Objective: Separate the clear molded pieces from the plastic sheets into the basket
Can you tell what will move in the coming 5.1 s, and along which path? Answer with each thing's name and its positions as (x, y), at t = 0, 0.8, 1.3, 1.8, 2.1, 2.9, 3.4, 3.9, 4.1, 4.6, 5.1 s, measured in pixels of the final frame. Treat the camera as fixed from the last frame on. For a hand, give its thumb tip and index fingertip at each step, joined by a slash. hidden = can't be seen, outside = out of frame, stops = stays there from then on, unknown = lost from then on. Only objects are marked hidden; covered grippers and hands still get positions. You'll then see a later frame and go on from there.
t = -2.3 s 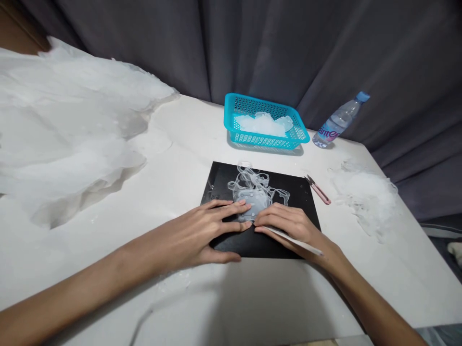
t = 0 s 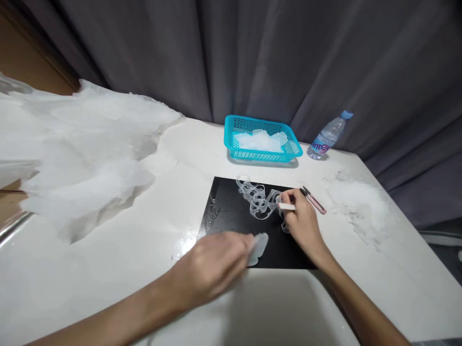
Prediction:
flat white hand tool: (287, 207) (390, 196) (293, 247) (273, 273) (272, 271) (271, 271) (267, 268) (273, 265) (274, 269) (269, 251) (273, 234)
clear molded plastic piece: (257, 248) (240, 231) (243, 225) (243, 222) (242, 227) (238, 236) (242, 233) (242, 239) (246, 237) (232, 234) (241, 133)
tangle of clear plastic trim scraps: (261, 199) (351, 191) hidden hidden hidden hidden hidden hidden hidden hidden hidden
left hand: (247, 249)/(247, 258) (237, 213)/(237, 221) (238, 210)/(238, 216) (244, 233)/(247, 221) (247, 231)/(246, 231) (243, 234)/(249, 228) (242, 234)/(244, 235) (240, 237)/(240, 237) (239, 239)/(240, 241) (237, 214)/(232, 215) (242, 128)/(238, 123)
right hand: (284, 197)/(282, 202) (369, 182)/(369, 185) (277, 221)/(279, 207) (263, 231)/(259, 224) (258, 237)/(257, 230) (257, 238)/(255, 241) (254, 240)/(253, 238) (260, 236)/(255, 234) (262, 236)/(257, 235) (263, 225)/(261, 217) (275, 209)/(274, 211)

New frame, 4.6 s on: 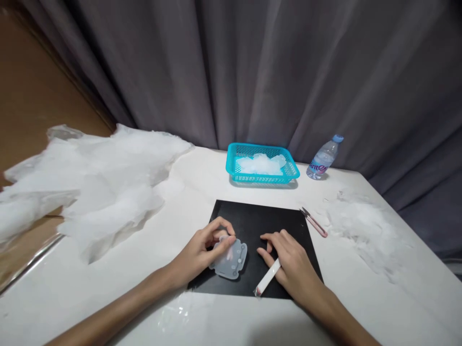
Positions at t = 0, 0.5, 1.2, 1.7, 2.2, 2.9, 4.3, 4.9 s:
flat white hand tool: (269, 277) (273, 258) (293, 237) (278, 250) (298, 244) (275, 260) (261, 224) (275, 204)
clear molded plastic piece: (230, 258) (242, 160) hidden hidden hidden hidden hidden hidden
translucent sheet of molded pieces: hidden hidden (160, 194) (206, 212) (235, 248) (229, 254) (240, 252) (240, 251)
translucent plastic sheet section: hidden hidden hidden hidden hidden (168, 240) (222, 202) (207, 208)
left hand: (236, 237)/(232, 238) (242, 156)/(239, 152) (168, 192)/(170, 197) (240, 226)/(241, 229) (266, 225)/(266, 225) (207, 210)/(206, 210) (249, 195)/(245, 192) (246, 185)/(236, 191)
right hand: (262, 248)/(261, 240) (274, 232)/(274, 233) (293, 221)/(296, 220) (277, 230)/(277, 234) (286, 226)/(282, 225) (271, 241)/(269, 237) (253, 207)/(247, 201) (271, 195)/(264, 198)

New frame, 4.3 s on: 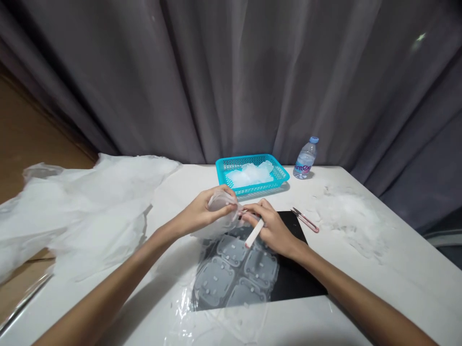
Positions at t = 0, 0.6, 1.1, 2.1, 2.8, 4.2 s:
flat white hand tool: (255, 233) (267, 210) (257, 237) (258, 224) (258, 237) (241, 238)
translucent sheet of molded pieces: (237, 263) (238, 263) (237, 271) (240, 265) (241, 268) (230, 275)
translucent plastic sheet section: (214, 217) (200, 225) (219, 229) (205, 227) (209, 235) (204, 236)
left hand: (239, 207)/(235, 204) (235, 197)/(227, 204) (243, 213)/(238, 220) (205, 218)/(199, 204) (223, 233)/(230, 220) (231, 227)/(229, 230)
right hand: (245, 217)/(239, 212) (261, 202)/(255, 206) (251, 215)/(247, 215) (254, 215)/(251, 207) (257, 228)/(255, 216) (232, 226)/(233, 231)

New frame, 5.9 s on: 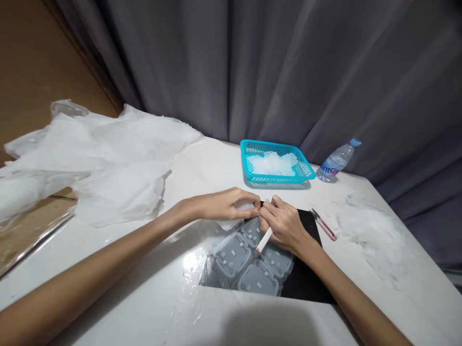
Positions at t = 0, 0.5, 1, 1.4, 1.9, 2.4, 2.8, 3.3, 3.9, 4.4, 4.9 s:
flat white hand tool: (264, 240) (272, 216) (267, 235) (251, 245) (264, 251) (275, 246) (275, 250) (272, 268) (275, 278) (276, 272) (282, 254)
translucent sheet of molded pieces: (250, 258) (261, 249) (258, 250) (262, 257) (268, 257) (275, 257) (277, 260) (278, 257) (276, 257) (278, 258) (281, 258)
translucent plastic sheet section: (229, 222) (228, 225) (225, 228) (224, 234) (223, 235) (230, 237) (232, 240) (232, 244) (229, 248) (230, 246) (229, 244)
left hand: (258, 215)/(256, 220) (253, 214)/(250, 219) (244, 217)/(243, 219) (249, 223)/(251, 223) (251, 231)/(245, 232) (257, 226)/(248, 230) (258, 224)/(245, 229) (259, 231)/(246, 235) (257, 236)/(246, 236) (257, 237)/(243, 235) (258, 236)/(248, 238)
right hand: (262, 214)/(263, 221) (270, 206)/(270, 216) (266, 216)/(252, 212) (236, 233)/(244, 219) (250, 231)/(252, 229) (259, 228)/(257, 227) (259, 226)/(259, 229) (259, 233)/(262, 240) (264, 243)/(263, 246) (261, 237)/(265, 244) (270, 229)/(264, 229)

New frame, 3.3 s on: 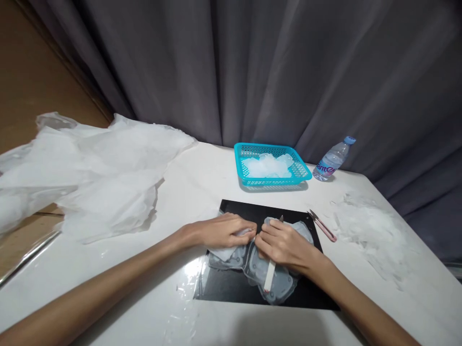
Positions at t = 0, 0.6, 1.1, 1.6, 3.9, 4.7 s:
flat white hand tool: (270, 276) (273, 288) (274, 281) (280, 261) (255, 276) (315, 245)
translucent sheet of molded pieces: (276, 264) (274, 264) (276, 265) (279, 265) (262, 271) (264, 263)
translucent plastic sheet section: (228, 253) (226, 258) (226, 256) (225, 253) (120, 205) (120, 205)
left hand: (255, 238)/(243, 243) (254, 244)/(242, 244) (253, 244)/(239, 243) (254, 243)/(244, 246) (153, 163)/(127, 159) (268, 227)/(265, 217)
right hand: (256, 240)/(260, 246) (261, 251)/(260, 253) (258, 244)/(263, 250) (267, 234)/(261, 235) (240, 248)/(235, 225) (297, 232)/(291, 236)

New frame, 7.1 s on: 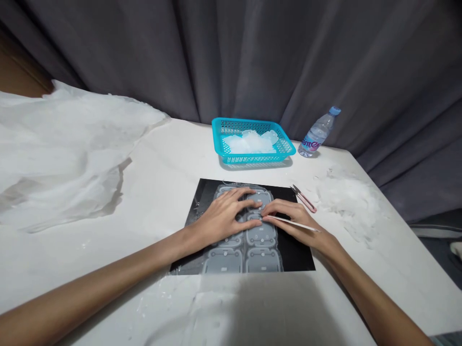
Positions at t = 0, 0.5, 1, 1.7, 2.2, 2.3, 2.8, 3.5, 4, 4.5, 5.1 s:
flat white hand tool: (293, 223) (295, 224) (287, 230) (299, 221) (269, 201) (268, 194) (264, 188) (268, 189) (282, 206) (297, 216) (307, 213)
clear molded plastic piece: (260, 197) (260, 197) (260, 197) (245, 196) (249, 212) (250, 212) (241, 204) (243, 204) (244, 201) (245, 203) (249, 206)
left hand: (262, 224)/(261, 206) (262, 223)/(261, 205) (262, 223)/(260, 198) (251, 184)/(242, 187) (254, 198)/(242, 191) (254, 200)/(244, 196) (239, 198)/(235, 195) (239, 213)/(242, 207) (235, 199)/(236, 195) (230, 207)/(238, 198) (236, 199)/(233, 198)
right hand: (268, 219)/(263, 221) (271, 219)/(266, 222) (266, 224)/(255, 215) (266, 212)/(254, 206) (251, 192)/(250, 198) (247, 193)/(249, 200) (262, 180)/(262, 186) (258, 189)/(255, 190) (260, 198)/(256, 190) (262, 203)/(262, 203) (264, 203)/(265, 199)

